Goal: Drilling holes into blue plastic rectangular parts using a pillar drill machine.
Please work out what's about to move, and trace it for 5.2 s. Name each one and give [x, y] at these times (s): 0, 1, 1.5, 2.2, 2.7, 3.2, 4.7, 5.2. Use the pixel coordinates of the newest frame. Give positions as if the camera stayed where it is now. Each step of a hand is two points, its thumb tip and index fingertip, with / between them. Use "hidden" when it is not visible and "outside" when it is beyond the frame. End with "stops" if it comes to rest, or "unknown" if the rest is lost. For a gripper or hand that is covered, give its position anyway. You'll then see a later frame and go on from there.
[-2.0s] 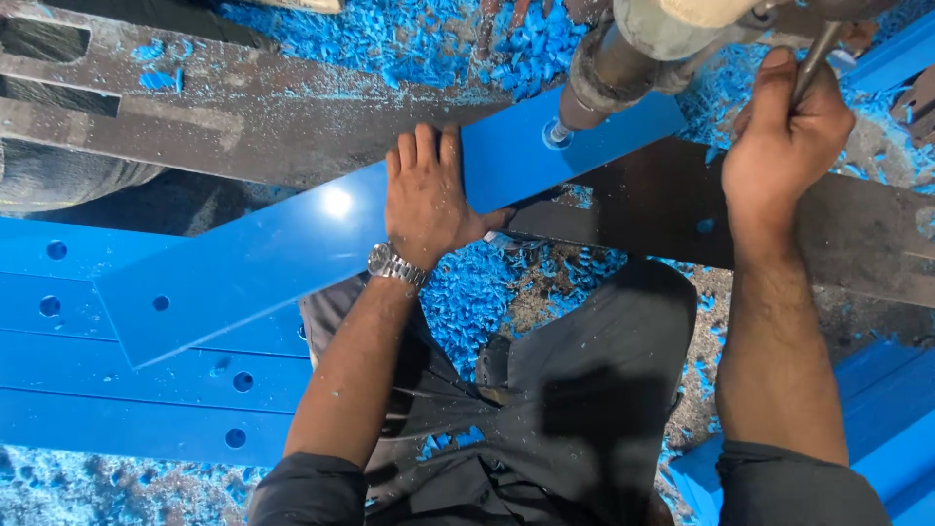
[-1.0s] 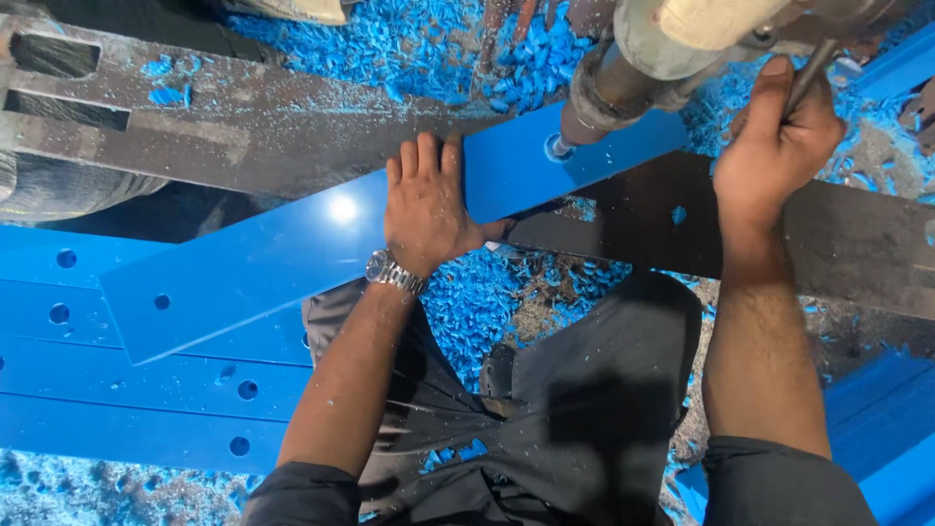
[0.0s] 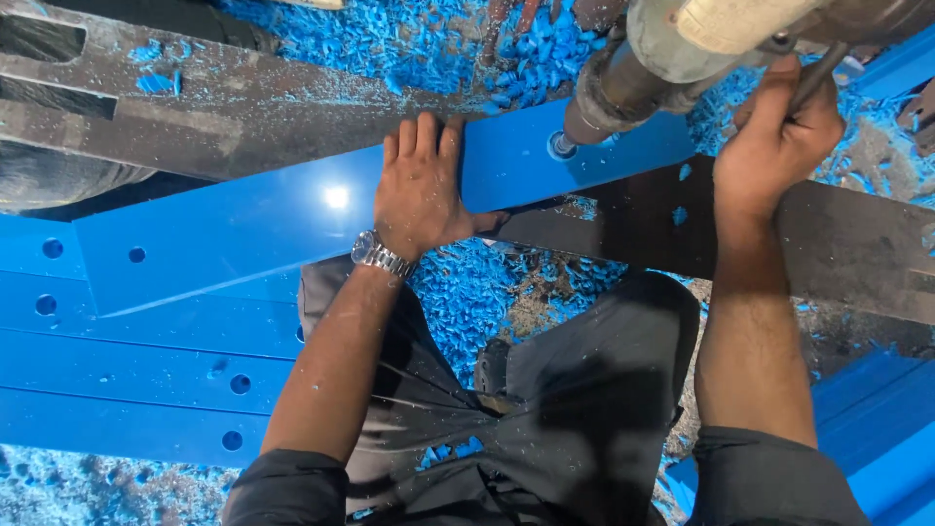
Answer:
blue plastic plank with two holes: [386, 202] [394, 201] [398, 204] [390, 177] [396, 178] [404, 182] [399, 191] [377, 260]
left hand: [500, 223]/[455, 120] [498, 222]/[452, 119] [497, 223]/[453, 120] [494, 227]/[463, 117] [493, 224]/[458, 113] [491, 229]/[465, 115] [496, 231]/[456, 124] [470, 273]/[428, 177]
right hand: [786, 61]/[757, 103] [775, 64]/[757, 83] [760, 45]/[754, 55] [756, 58]/[763, 62] [804, 71]/[819, 42] [784, 89]/[837, 47] unknown

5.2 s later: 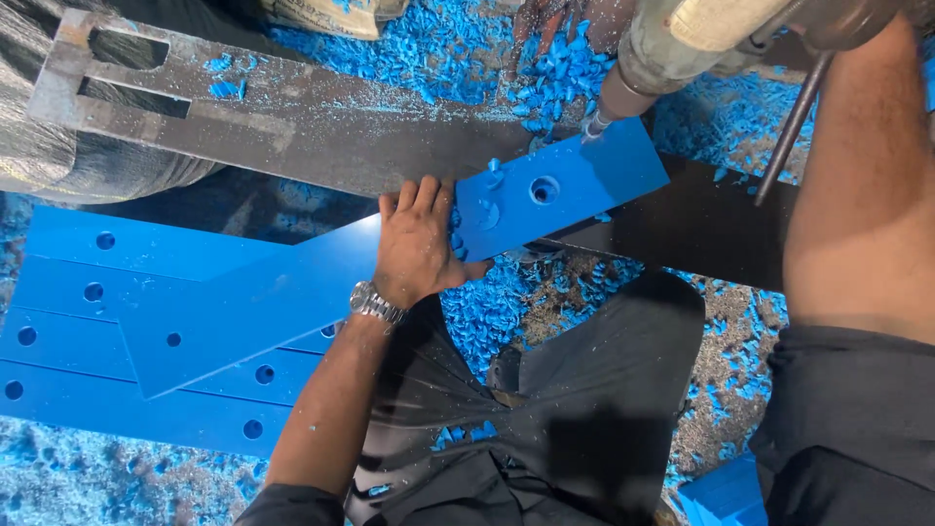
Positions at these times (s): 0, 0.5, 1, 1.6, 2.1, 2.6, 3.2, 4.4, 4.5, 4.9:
blue plastic plank with two holes: [396, 259] [433, 336] [466, 330] [465, 324] stops
left hand: [483, 276]/[448, 184] [513, 395]/[515, 290] [556, 381]/[563, 278] [558, 372]/[563, 271] stops

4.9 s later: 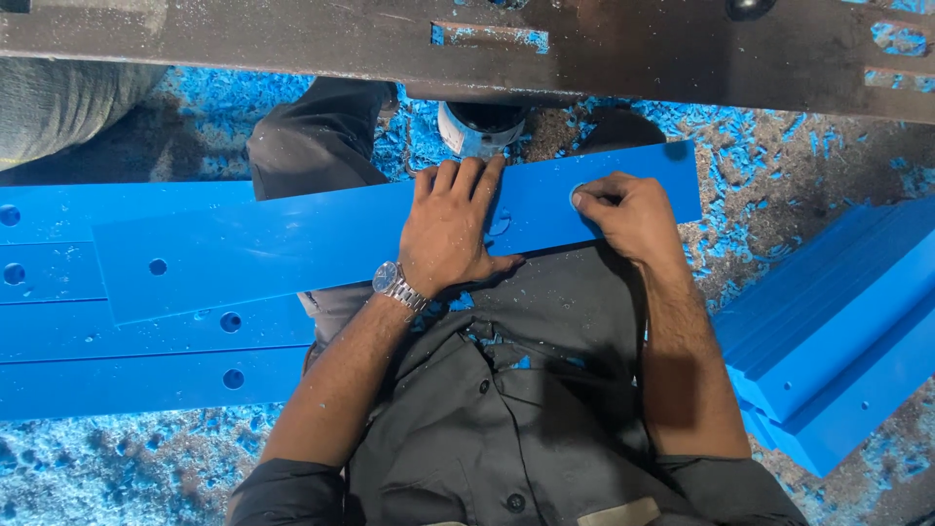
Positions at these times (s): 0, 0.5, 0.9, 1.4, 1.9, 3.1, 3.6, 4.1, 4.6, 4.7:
right hand: [577, 201]/[583, 194] [570, 203]/[577, 194] [588, 203]/[598, 199] [580, 197]/[584, 188] [578, 195]/[585, 189] [582, 201]/[597, 195] [584, 196]/[589, 187] [582, 197]/[588, 189] [584, 199]/[594, 194] [598, 201]/[601, 200]

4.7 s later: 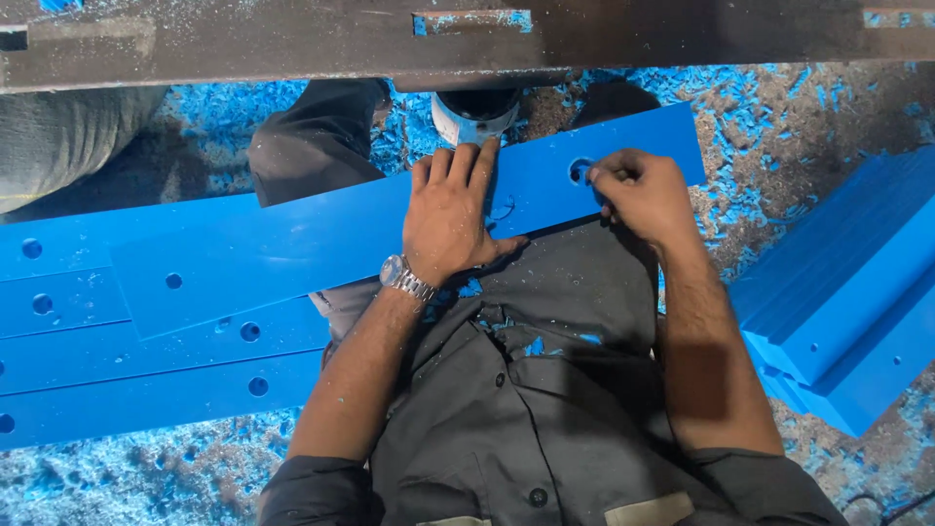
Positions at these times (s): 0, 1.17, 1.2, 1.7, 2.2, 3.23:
blue plastic plank with two holes: [411, 224] [406, 250] [407, 247] [225, 171] [512, 263] [311, 248]
left hand: [519, 247]/[488, 137] [179, 303]/[125, 291] [163, 316]/[116, 307] [186, 389]/[149, 386] [444, 344]/[344, 375] [293, 332]/[237, 240]
right hand: [589, 181]/[592, 180] [360, 225]/[397, 196] [352, 228]/[402, 208] [391, 171]/[435, 154] [839, 273]/[754, 198] [458, 246]/[445, 248]

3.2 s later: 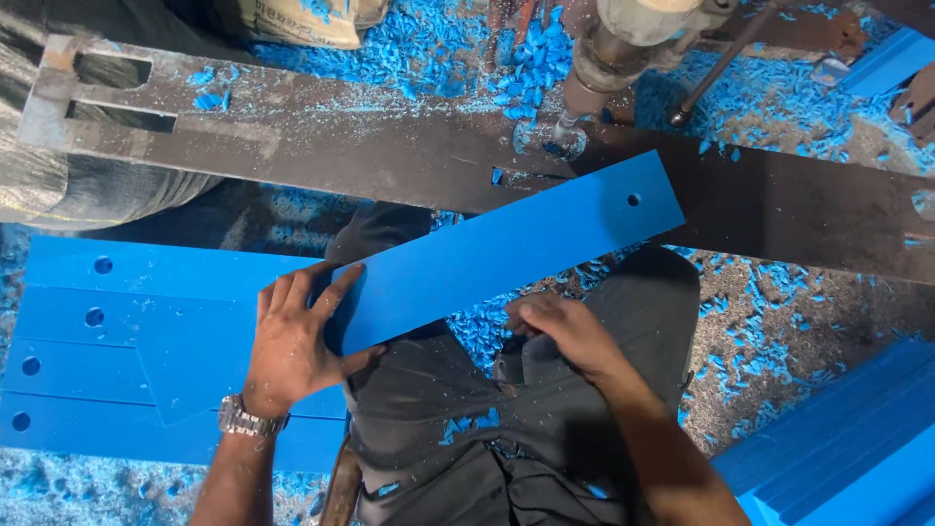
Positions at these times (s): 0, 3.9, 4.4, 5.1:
metal drill press feed lever: [723, 66] hidden hidden [854, 28]
left hand: [375, 355]/[359, 265] [556, 216]/[535, 120] [553, 219]/[534, 121] [553, 213]/[528, 119]

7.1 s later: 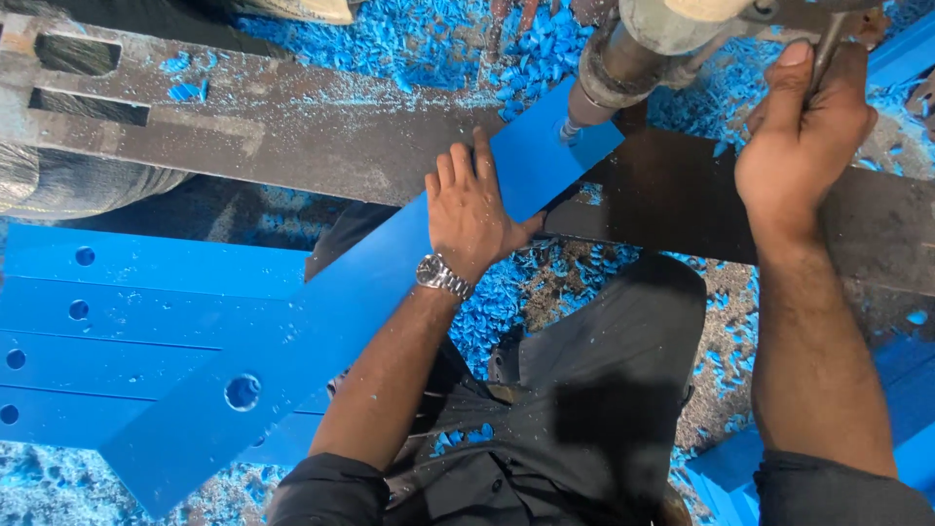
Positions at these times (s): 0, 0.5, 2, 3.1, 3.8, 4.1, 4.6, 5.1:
blue plastic plank with two holes: [371, 292] [366, 295] [355, 278] [354, 277] [360, 290] [362, 291] [360, 291] [358, 284]
metal drill press feed lever: [825, 53] [815, 54] [811, 56] [804, 62] [802, 61] [804, 60] stops
right hand: [795, 63]/[785, 69] [788, 53]/[780, 65] [785, 53]/[788, 35] [772, 47]/[743, 96] [775, 50]/[743, 92] [779, 45]/[742, 87] [777, 42]/[743, 81] [775, 38]/[741, 76]

